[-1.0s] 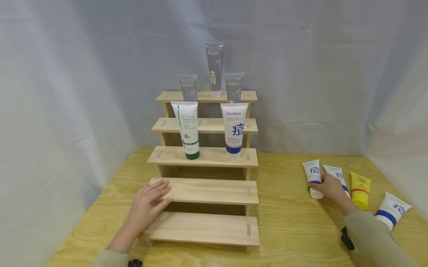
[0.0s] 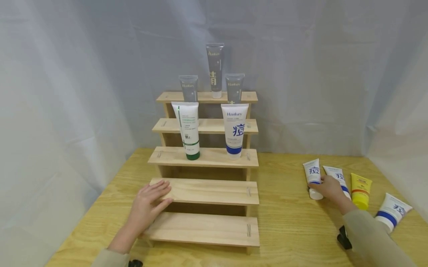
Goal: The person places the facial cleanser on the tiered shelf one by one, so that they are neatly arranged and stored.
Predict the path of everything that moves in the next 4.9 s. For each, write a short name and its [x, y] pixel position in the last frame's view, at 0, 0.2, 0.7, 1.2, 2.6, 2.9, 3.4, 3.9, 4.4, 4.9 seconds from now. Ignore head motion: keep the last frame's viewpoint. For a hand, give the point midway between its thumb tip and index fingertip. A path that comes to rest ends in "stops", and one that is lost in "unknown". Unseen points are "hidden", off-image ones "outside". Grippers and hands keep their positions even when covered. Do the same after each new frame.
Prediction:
white and blue cleanser tube: [314, 178] [314, 178] [314, 174] [314, 171] [291, 174] [282, 175] [261, 175] [239, 172] [217, 170] [199, 168]

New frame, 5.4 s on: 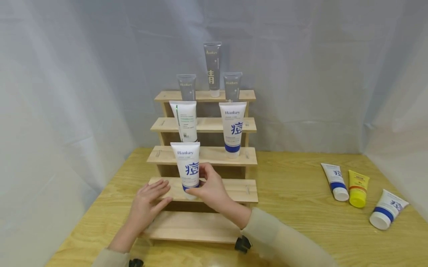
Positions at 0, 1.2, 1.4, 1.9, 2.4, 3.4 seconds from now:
right hand: [183, 177] [177, 176] [177, 176] [181, 173] [197, 174] [255, 181]

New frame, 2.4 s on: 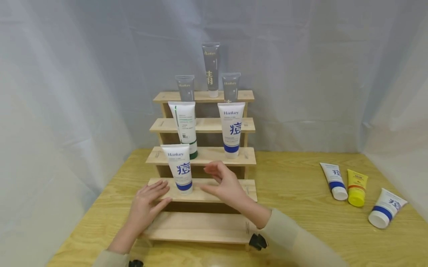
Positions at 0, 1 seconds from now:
right hand: [196, 174] [254, 181]

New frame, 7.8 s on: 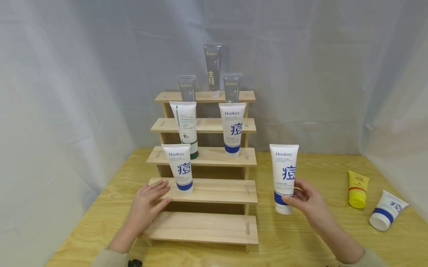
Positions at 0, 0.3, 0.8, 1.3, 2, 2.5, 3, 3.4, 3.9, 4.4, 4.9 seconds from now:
white and blue cleanser tube: [284, 178] [277, 176] [263, 170] [250, 169] [238, 168] [235, 168] stops
right hand: [276, 186] [268, 185] [252, 179] [240, 176] [231, 175] [228, 175] [227, 175] [227, 175] [239, 176] [262, 178] [280, 180]

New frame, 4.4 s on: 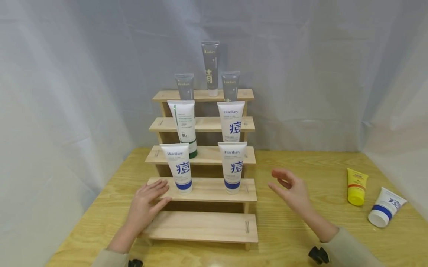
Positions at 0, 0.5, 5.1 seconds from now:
yellow cleanser tube: [356, 187] [356, 187] [305, 183]
right hand: [261, 177] [279, 178] [294, 188]

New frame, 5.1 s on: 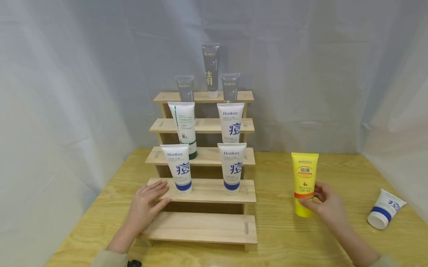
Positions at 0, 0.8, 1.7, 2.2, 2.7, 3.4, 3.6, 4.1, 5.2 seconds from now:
yellow cleanser tube: [304, 184] [265, 200] [207, 206] [186, 207] [176, 207] [181, 209] [182, 210] [182, 211] [178, 212]
right hand: [293, 189] [255, 206] [202, 210] [182, 211] [172, 211] [174, 213] [175, 213] [181, 214] [180, 217]

